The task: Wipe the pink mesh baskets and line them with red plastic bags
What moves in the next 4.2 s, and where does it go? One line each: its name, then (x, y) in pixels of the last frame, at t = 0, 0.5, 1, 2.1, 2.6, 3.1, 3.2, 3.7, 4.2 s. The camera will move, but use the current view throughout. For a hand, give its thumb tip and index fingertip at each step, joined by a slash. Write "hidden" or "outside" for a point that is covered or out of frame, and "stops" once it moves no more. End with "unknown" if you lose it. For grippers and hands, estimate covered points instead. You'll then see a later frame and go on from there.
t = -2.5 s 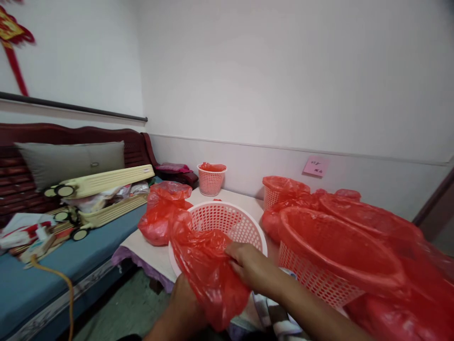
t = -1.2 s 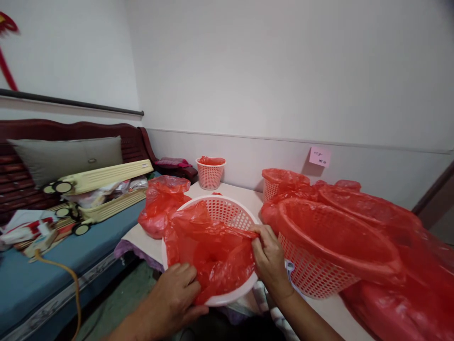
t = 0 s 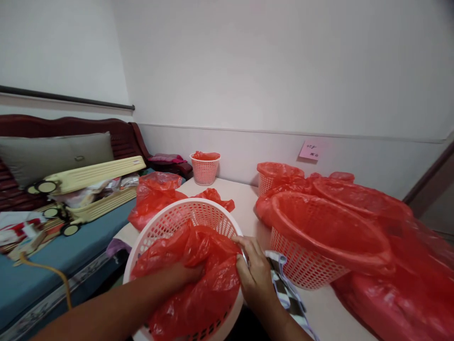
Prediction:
right hand: (242, 255)/(230, 241) (241, 259)/(229, 242) (242, 252)/(231, 238) (244, 257)/(232, 241) (234, 237)/(235, 241) (241, 227)/(239, 232) (242, 227)/(240, 232) (243, 225)/(243, 236) (245, 223)/(238, 221)

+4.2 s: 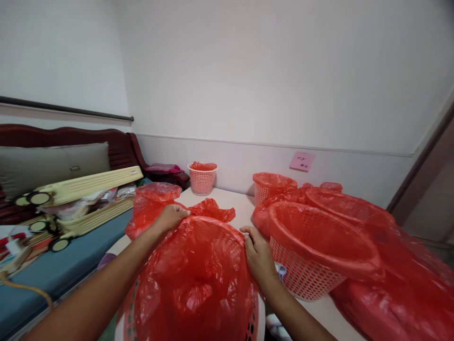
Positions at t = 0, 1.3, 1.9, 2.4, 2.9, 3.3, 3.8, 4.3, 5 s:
pink mesh basket: (192, 289) (202, 285) (205, 286) (206, 286) (208, 287) (209, 287) (213, 287) (209, 287) (208, 290)
red plastic bag: (195, 282) (206, 279) (208, 280) (211, 280) (219, 282) (220, 282) (224, 283) (219, 283) (216, 286)
left hand: (192, 209)/(184, 218) (197, 207)/(195, 212) (202, 207)/(199, 212) (205, 207)/(202, 212) (208, 208)/(206, 212) (211, 209)/(208, 213) (219, 211)/(214, 214) (204, 197)/(204, 202) (199, 244)/(200, 232)
right hand: (246, 233)/(239, 231) (257, 236)/(256, 239) (252, 229)/(247, 228) (250, 230)/(250, 221) unknown

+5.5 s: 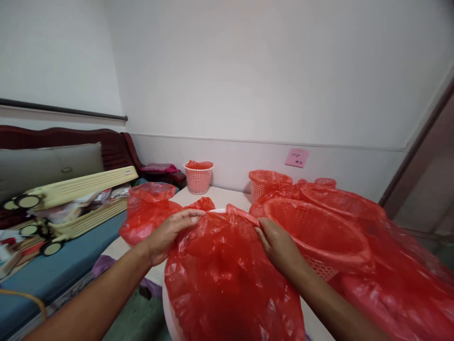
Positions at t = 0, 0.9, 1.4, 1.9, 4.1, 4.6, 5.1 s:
pink mesh basket: (226, 282) (228, 279) (229, 278) (226, 281) (232, 256) (229, 252) (227, 248)
red plastic bag: (229, 276) (231, 270) (229, 270) (223, 275) (230, 244) (228, 243) (225, 236)
left hand: (202, 222)/(205, 216) (185, 226)/(194, 214) (192, 224)/(194, 228) (221, 208)/(218, 217) unknown
right hand: (256, 228)/(260, 234) (257, 226)/(260, 232) (260, 225)/(263, 231) (257, 229)/(259, 235) (261, 216)/(262, 221) stops

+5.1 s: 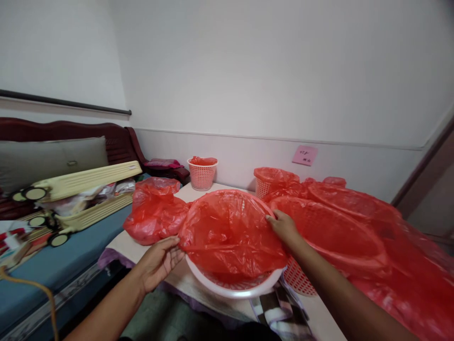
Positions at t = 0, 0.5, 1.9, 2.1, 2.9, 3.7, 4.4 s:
pink mesh basket: (233, 246) (225, 251) (220, 246) stops
red plastic bag: (231, 234) (225, 235) (221, 227) stops
left hand: (180, 241)/(179, 237) (181, 243)/(181, 241) (189, 240)/(194, 240) (192, 241)/(194, 241) (201, 247)/(195, 250) (192, 266)/(194, 259) (185, 258)/(193, 254)
right hand: (267, 215)/(268, 220) (258, 222)/(258, 227) (258, 253)/(256, 259) (253, 251)/(249, 243) (249, 249)/(253, 253) (258, 264)/(255, 267) (260, 264)/(249, 258)

